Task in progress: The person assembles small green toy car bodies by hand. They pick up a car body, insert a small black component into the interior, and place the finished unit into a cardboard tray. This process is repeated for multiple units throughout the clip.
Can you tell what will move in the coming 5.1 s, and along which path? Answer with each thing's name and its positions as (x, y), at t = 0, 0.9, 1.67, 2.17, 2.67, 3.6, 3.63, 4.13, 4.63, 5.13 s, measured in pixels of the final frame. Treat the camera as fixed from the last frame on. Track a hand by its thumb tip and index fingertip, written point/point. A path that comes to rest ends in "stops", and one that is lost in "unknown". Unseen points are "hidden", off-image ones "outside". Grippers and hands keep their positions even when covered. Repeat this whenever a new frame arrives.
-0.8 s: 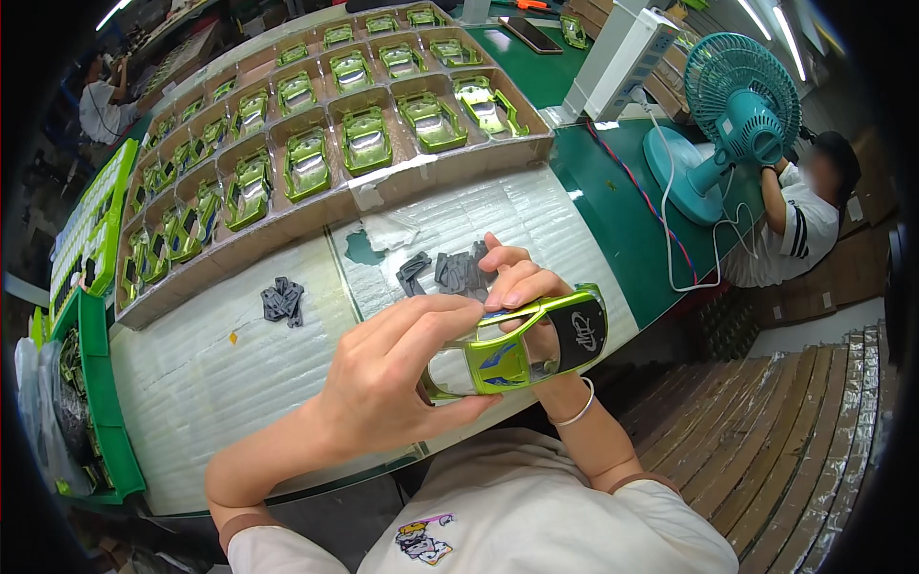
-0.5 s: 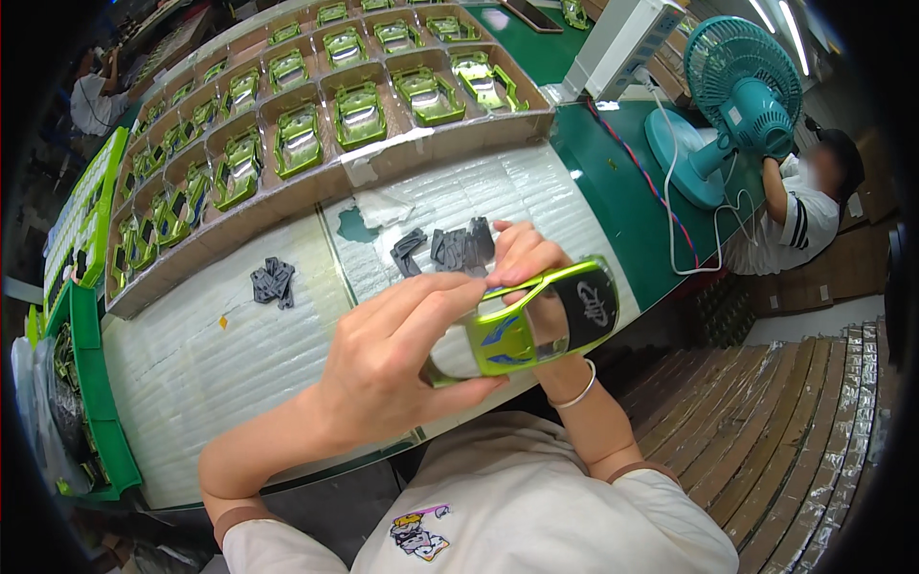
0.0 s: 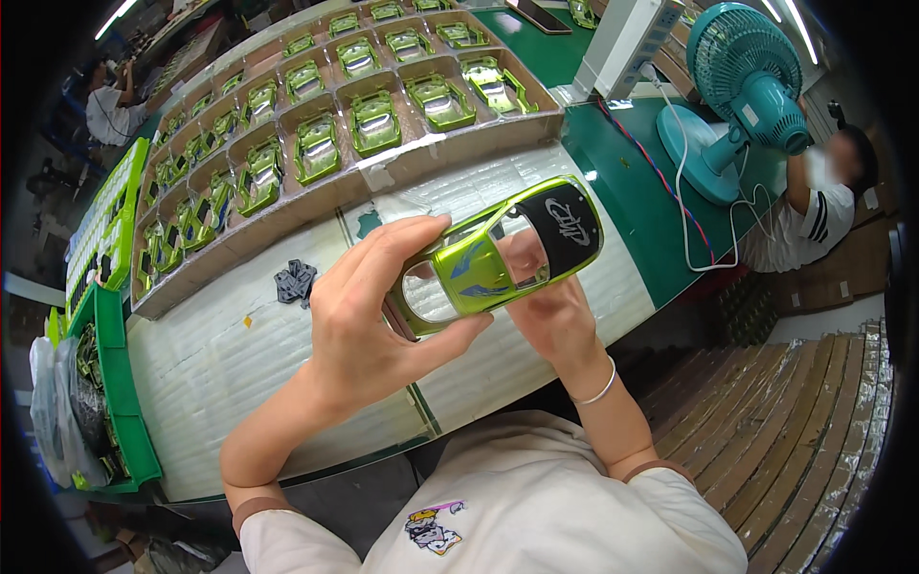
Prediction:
green toy car body with black hood: (231, 83) (231, 83) (231, 83) (231, 83) (231, 83) (267, 46) (269, 44) (300, 18) (545, 231) (488, 307)
small black plastic component: hidden hidden hidden hidden hidden hidden hidden hidden (428, 238) (494, 342)
left hand: (461, 312)/(445, 220) (470, 324)/(460, 236) (455, 299)/(426, 224) (468, 319)/(445, 239) (435, 264)/(477, 247) (246, 81)/(221, 92) (243, 83)/(219, 93) (300, 53)/(285, 17) (427, 251)/(417, 227) (449, 345)/(461, 333)
right hand: (531, 313)/(509, 251) (495, 319)/(517, 291) (511, 301)/(478, 233) (474, 306)/(470, 267) (507, 326)/(535, 300) (561, 292)/(572, 269) (563, 291)/(574, 268) (574, 241)/(534, 198) (552, 249)/(565, 198) (480, 362)/(513, 266)

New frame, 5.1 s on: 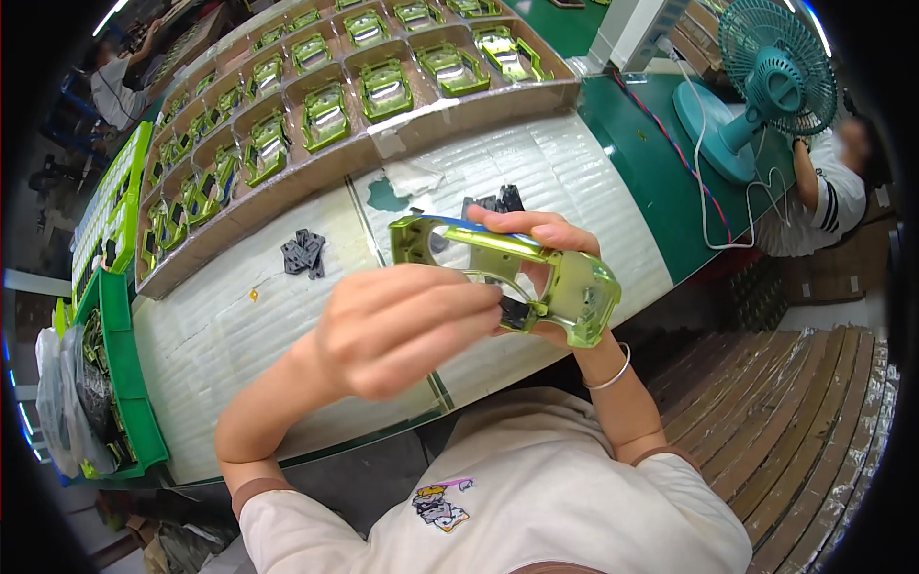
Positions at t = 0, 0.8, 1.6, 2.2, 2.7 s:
green toy car body with black hood: (505, 276) (497, 263) (473, 260) (464, 281) (378, 271)
small black plastic component: (513, 310) (483, 232) (471, 235) hidden hidden
left hand: (465, 313)/(478, 300) (450, 255)/(454, 241) (451, 242)/(451, 227) (457, 233)/(473, 202) (422, 241)/(400, 209)
right hand: (496, 332)/(534, 230) (474, 320)/(496, 209) (438, 315)/(474, 223) (442, 303)/(463, 207) (418, 332)/(443, 221)

